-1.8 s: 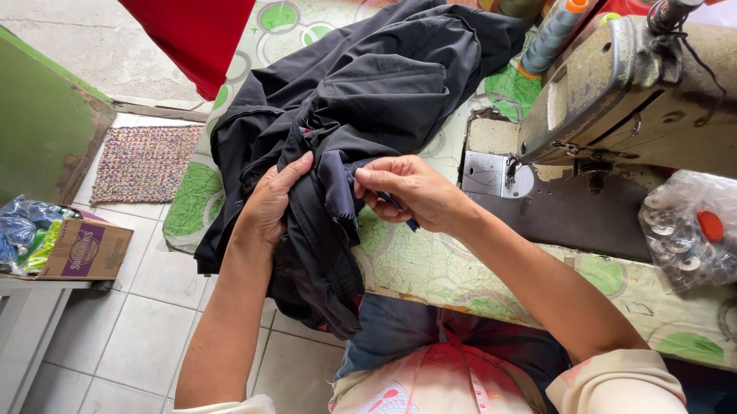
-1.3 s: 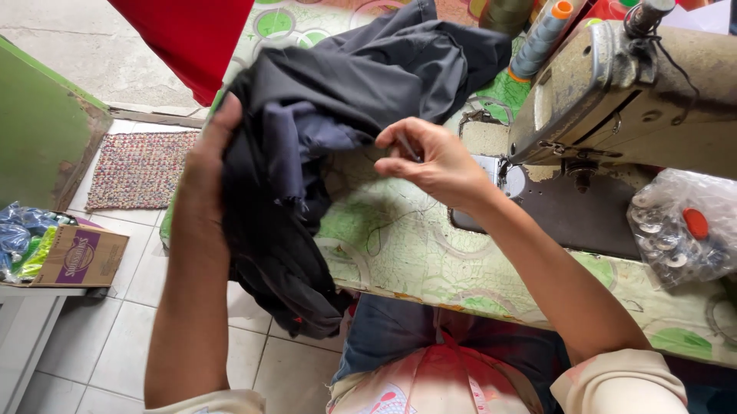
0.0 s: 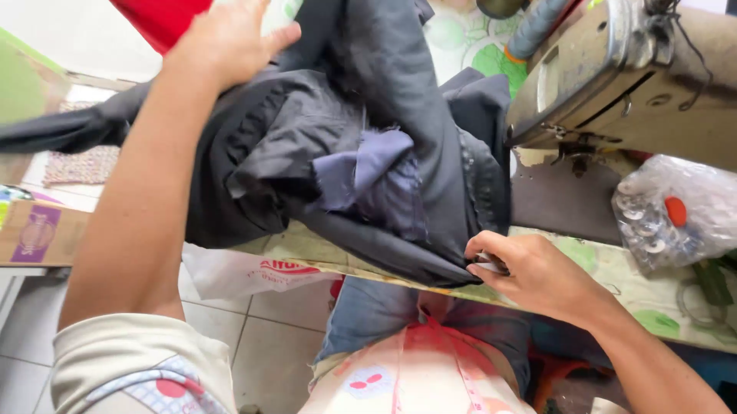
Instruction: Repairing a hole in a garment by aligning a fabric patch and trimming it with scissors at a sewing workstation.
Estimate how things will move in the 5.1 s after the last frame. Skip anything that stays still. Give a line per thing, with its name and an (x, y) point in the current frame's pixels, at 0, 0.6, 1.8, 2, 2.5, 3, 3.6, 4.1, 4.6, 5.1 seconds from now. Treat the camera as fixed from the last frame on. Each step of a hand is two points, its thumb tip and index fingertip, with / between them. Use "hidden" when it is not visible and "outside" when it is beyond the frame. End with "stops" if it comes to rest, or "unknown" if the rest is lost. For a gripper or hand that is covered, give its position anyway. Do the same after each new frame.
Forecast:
dark gray garment with a sewn-on navy patch: (351, 155) (329, 147) (334, 139) (342, 140) (341, 148) (356, 146) (360, 184) (336, 141) (335, 158) (341, 154)
blue thread snips: (493, 266) hidden (415, 266) (421, 271) (434, 275) (543, 214) (543, 221) stops
large dark metal scissors: hidden hidden hidden hidden hidden outside outside (670, 288) (541, 285) (408, 281)
right hand: (475, 272)/(475, 262) (402, 207)/(399, 151) (406, 263)/(397, 246) (418, 268)/(408, 258) (434, 271)/(425, 257) (545, 219)/(552, 189) outside unknown

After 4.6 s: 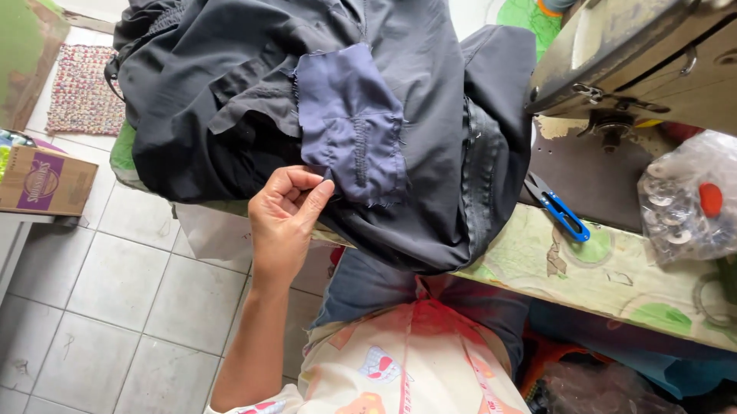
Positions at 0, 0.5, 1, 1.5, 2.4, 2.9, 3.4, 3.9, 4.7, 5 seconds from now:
dark gray garment with a sewn-on navy patch: (334, 121) (339, 116) (343, 118) (336, 111) (336, 115) (338, 114) (337, 115) (337, 109) (348, 104) (349, 102)
large dark metal scissors: (552, 279) (405, 264) (402, 263) (387, 256) (386, 253) (383, 247) (381, 242) (429, 218) (438, 235) (403, 245)
left hand: (327, 185)/(320, 183) (324, 174)/(321, 179) (324, 175)/(320, 174) (322, 177)/(313, 178) (329, 185)/(324, 185) (335, 189)/(330, 191) (338, 192)/(333, 193) (310, 214)/(311, 219) (338, 153)/(339, 134) (336, 132)/(349, 130)

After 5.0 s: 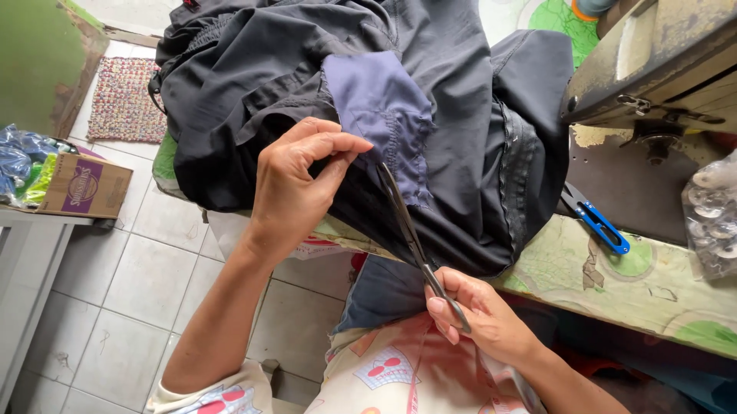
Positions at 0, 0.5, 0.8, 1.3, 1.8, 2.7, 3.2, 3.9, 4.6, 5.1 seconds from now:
dark gray garment with a sewn-on navy patch: (368, 121) (362, 112) (373, 114) (370, 123) (359, 81) (375, 120) (382, 118) (388, 117) (355, 115) (339, 114)
large dark metal scissors: (421, 260) (496, 229) (641, 252) (628, 205) (647, 214) (647, 214) (647, 214) (647, 214) (663, 313) (520, 278)
left hand: (355, 150)/(368, 148) (339, 133)/(360, 139) (353, 126)/(356, 137) (363, 128)/(371, 140) (362, 144)/(379, 153) (418, 182)/(403, 143) (445, 125)/(445, 139) (410, 164)/(424, 162) (403, 155)/(424, 166) (406, 155)/(423, 158)
right hand: (429, 302)/(436, 310) (503, 293)/(508, 281) (635, 312)/(637, 299) (626, 244)/(631, 223) (492, 175)/(470, 163) (451, 166)/(445, 162) (459, 205)/(452, 201) (585, 215)/(591, 191) (674, 357)/(664, 342) (521, 306)/(540, 321)

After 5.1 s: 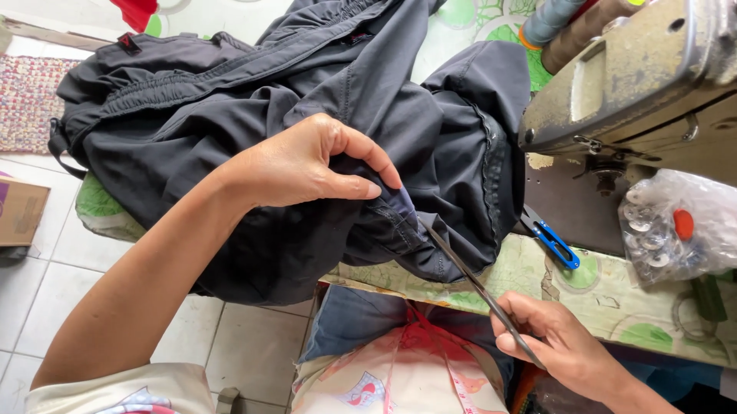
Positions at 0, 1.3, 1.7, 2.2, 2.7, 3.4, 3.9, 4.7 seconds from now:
dark gray garment with a sewn-on navy patch: (305, 149) (296, 161) (299, 162) (301, 159) (304, 165) (297, 162) stops
large dark metal scissors: (489, 301) (464, 276) (453, 261) (451, 258) (447, 250) (450, 253) (450, 253) (442, 244)
left hand: (378, 191)/(396, 193) (360, 169)/(380, 161) (367, 162)/(369, 158) (372, 157)/(373, 155) (383, 156)/(384, 158) (362, 151)/(376, 138) (364, 151)/(377, 153) (375, 149)/(358, 154)
right hand: (493, 330)/(510, 343) (469, 310)/(494, 324) (461, 297)/(484, 308) (464, 298)/(485, 311) (458, 290)/(482, 302) (463, 293)/(485, 308) (465, 289)/(478, 307) (450, 280)/(479, 294)

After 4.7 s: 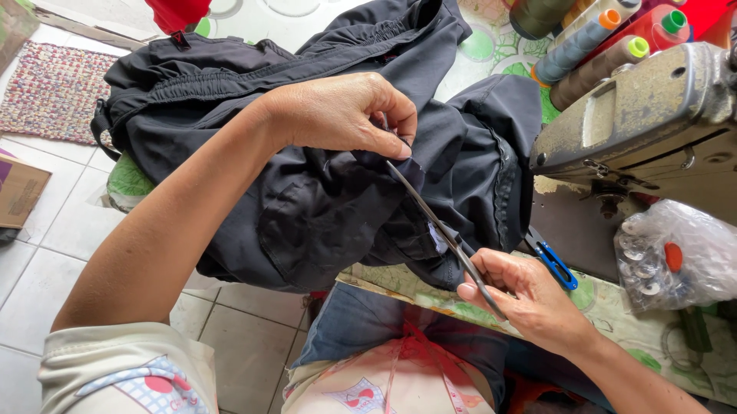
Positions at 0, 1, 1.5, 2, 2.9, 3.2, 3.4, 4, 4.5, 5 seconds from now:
dark gray garment with a sewn-on navy patch: (328, 161) (326, 163) (333, 167) (331, 154) (345, 168) (343, 162) (349, 155) (336, 90) (322, 171) (326, 161)
large dark metal scissors: (455, 248) (450, 249) (456, 311) (495, 256) (605, 258) (622, 269) stops
left hand: (405, 154)/(389, 156) (407, 162)/(392, 165) (334, 123)/(401, 146) (306, 13)/outside (294, 174)/(326, 142) (306, 175)/(356, 134) (304, 176)/(348, 123) (273, 95)/outside (390, 169)/(387, 127) (423, 189)/(426, 163)
right hand: (458, 285)/(484, 299) (449, 283)/(474, 297) (452, 340)/(471, 354) (488, 310)/(486, 313) (609, 298)/(613, 288) (458, 236)/(461, 211) (377, 210)/(390, 192) (464, 44)/(502, 7) (484, 162)/(494, 153) (476, 145)/(483, 133)

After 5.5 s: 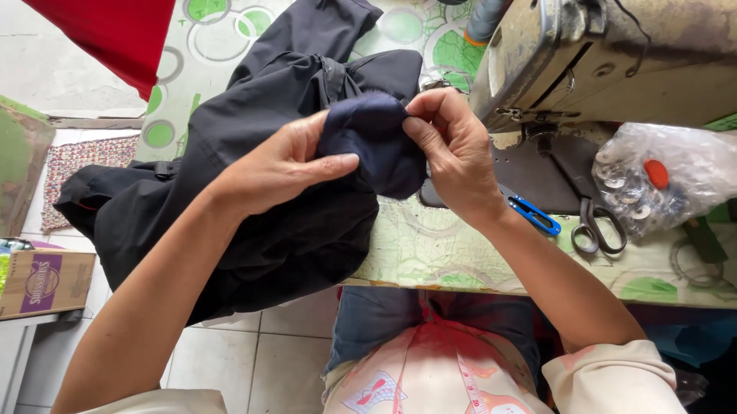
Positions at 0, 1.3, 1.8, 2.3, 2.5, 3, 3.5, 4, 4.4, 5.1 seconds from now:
dark gray garment with a sewn-on navy patch: (271, 184) (276, 187) (273, 187) (284, 175) (300, 163) (281, 173) stops
large dark metal scissors: (584, 202) (584, 202) (584, 202) (584, 202) (602, 213) (602, 228) (444, 268) (429, 266) (415, 262) (402, 247)
left hand: (363, 164)/(379, 130) (358, 177)/(345, 158) (349, 194)/(348, 151) (354, 199)/(352, 163) (360, 192)/(359, 175) (357, 182)/(348, 175) (358, 182)/(352, 172) (362, 185)/(356, 172) (360, 186)/(356, 167) (361, 189)/(364, 162)
right hand: (406, 118)/(406, 111) (365, 189)/(367, 187) (363, 169)/(363, 164) (493, 218)/(486, 204) (604, 234)/(603, 223) (620, 263)/(616, 258) (450, 304)/(463, 317) (436, 301)/(450, 314) (415, 298)/(431, 310) (398, 284)/(418, 294)

